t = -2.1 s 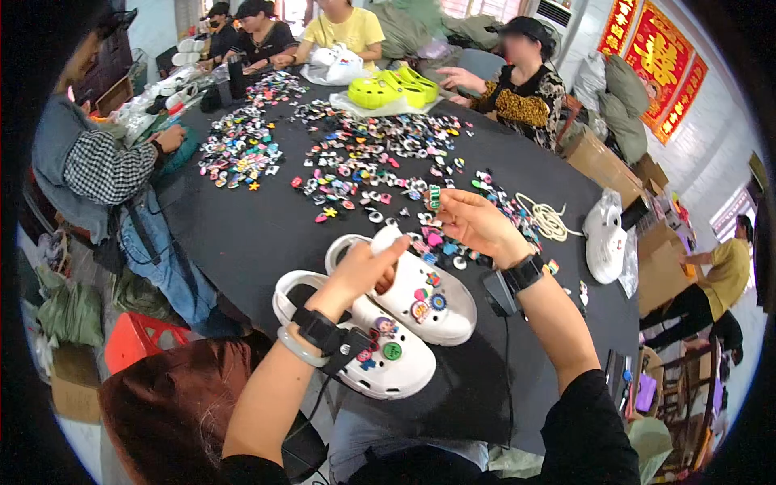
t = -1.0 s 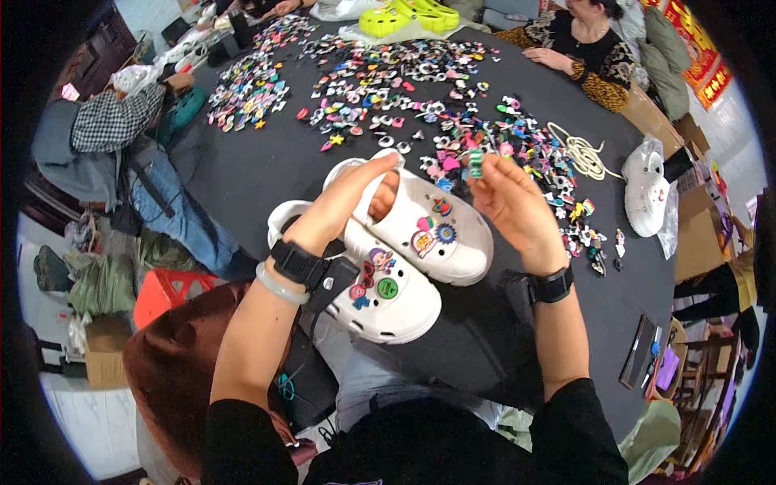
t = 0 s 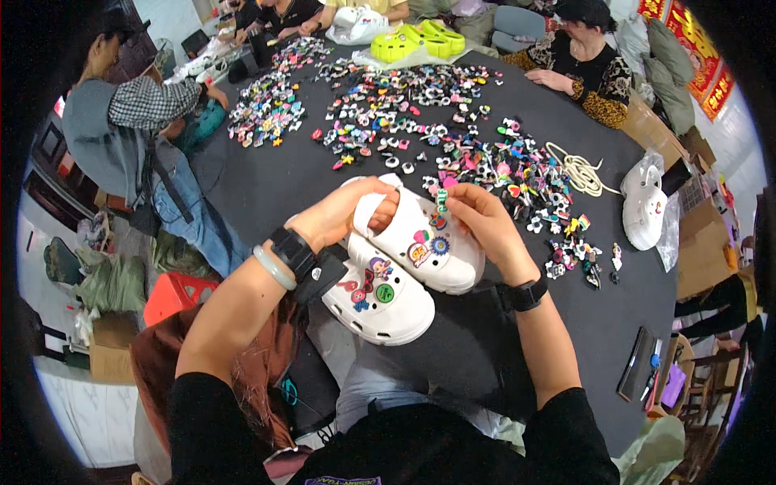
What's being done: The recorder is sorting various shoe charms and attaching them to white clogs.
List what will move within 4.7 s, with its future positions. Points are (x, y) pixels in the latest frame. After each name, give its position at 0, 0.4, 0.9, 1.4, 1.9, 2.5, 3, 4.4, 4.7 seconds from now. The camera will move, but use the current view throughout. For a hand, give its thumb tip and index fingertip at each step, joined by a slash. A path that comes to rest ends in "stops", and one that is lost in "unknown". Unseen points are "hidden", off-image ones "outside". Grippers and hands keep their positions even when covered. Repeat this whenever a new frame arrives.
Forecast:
white clog with blue flower charm: (422, 238) (421, 238) (422, 240) (437, 250) stops
green lettered shoe charm: (441, 200) (434, 215) (433, 224) (425, 243) (428, 246) (430, 251) (430, 252) (435, 250) hidden
left hand: (388, 186)/(401, 204) (403, 202)/(401, 218) (416, 215)/(419, 210) (437, 251)/(439, 231) (422, 250)/(431, 233) (427, 248)/(434, 229) (426, 242)/(431, 229) (434, 241)/(439, 231) (441, 246)/(444, 234)
right hand: (448, 202)/(442, 196) (441, 217)/(439, 210) (438, 223)/(437, 213) (438, 246)/(436, 194) (433, 253)/(429, 194) (443, 266)/(437, 204) (441, 267)/(434, 204) (445, 259)/(439, 203) (449, 257)/(443, 202)

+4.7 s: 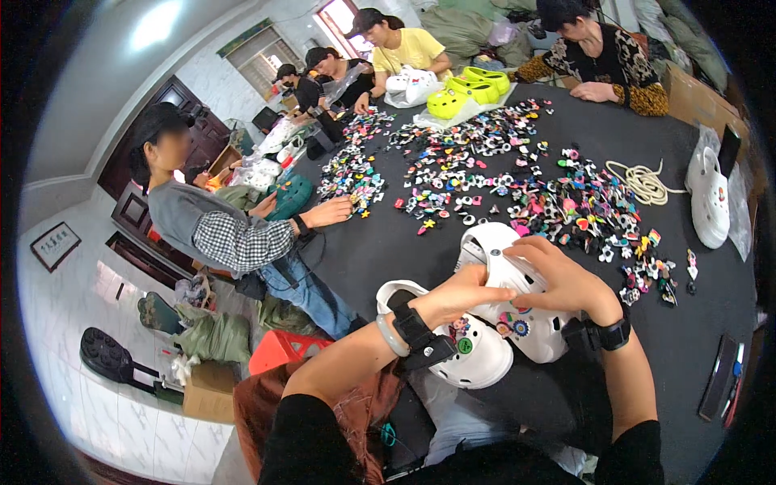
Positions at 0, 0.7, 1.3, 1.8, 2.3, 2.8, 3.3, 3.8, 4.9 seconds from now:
white clog with blue flower charm: (514, 303) (515, 298) (509, 296) (515, 300) (503, 286) (489, 284) (489, 285) (433, 268) (382, 225)
white clog with round green charm: (458, 342) (458, 342) (458, 342) (458, 342) (458, 342) (458, 342) (451, 341) (418, 327) (350, 260)
green lettered shoe charm: hidden hidden hidden (506, 290) (497, 259) (488, 263) (486, 262) (427, 248) hidden
left hand: (513, 295)/(518, 282) (513, 297)/(521, 276) (502, 303)/(511, 278) (512, 295)/(515, 281) (491, 241)/(498, 252) (437, 252)/(440, 252) (434, 300)/(450, 277) (390, 292)/(393, 275) (349, 260)/(332, 242)
right hand: (520, 304)/(510, 254) (521, 309)/(511, 253) (510, 313)/(498, 259) (520, 304)/(507, 251) (548, 260)/(545, 208) (573, 252)/(572, 195) (583, 248)/(584, 189) (586, 249)/(584, 195) (559, 302)/(553, 257)

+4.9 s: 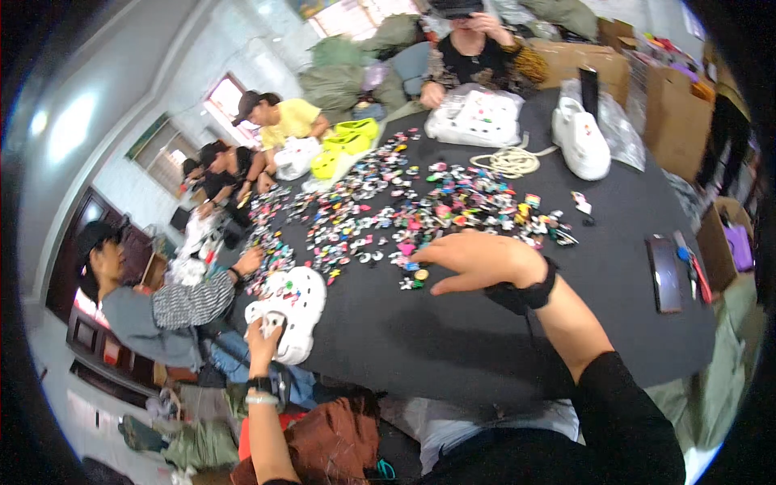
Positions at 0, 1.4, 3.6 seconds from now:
white clog with blue flower charm: (295, 291) (305, 307) (305, 307)
white clog with round green charm: (279, 330) (275, 292) (275, 292)
left hand: (279, 330)/(261, 319) (418, 354)/(416, 342) (400, 347)/(397, 338)
right hand: (439, 292)/(420, 260) (661, 408)/(659, 391) (674, 398)/(673, 397)

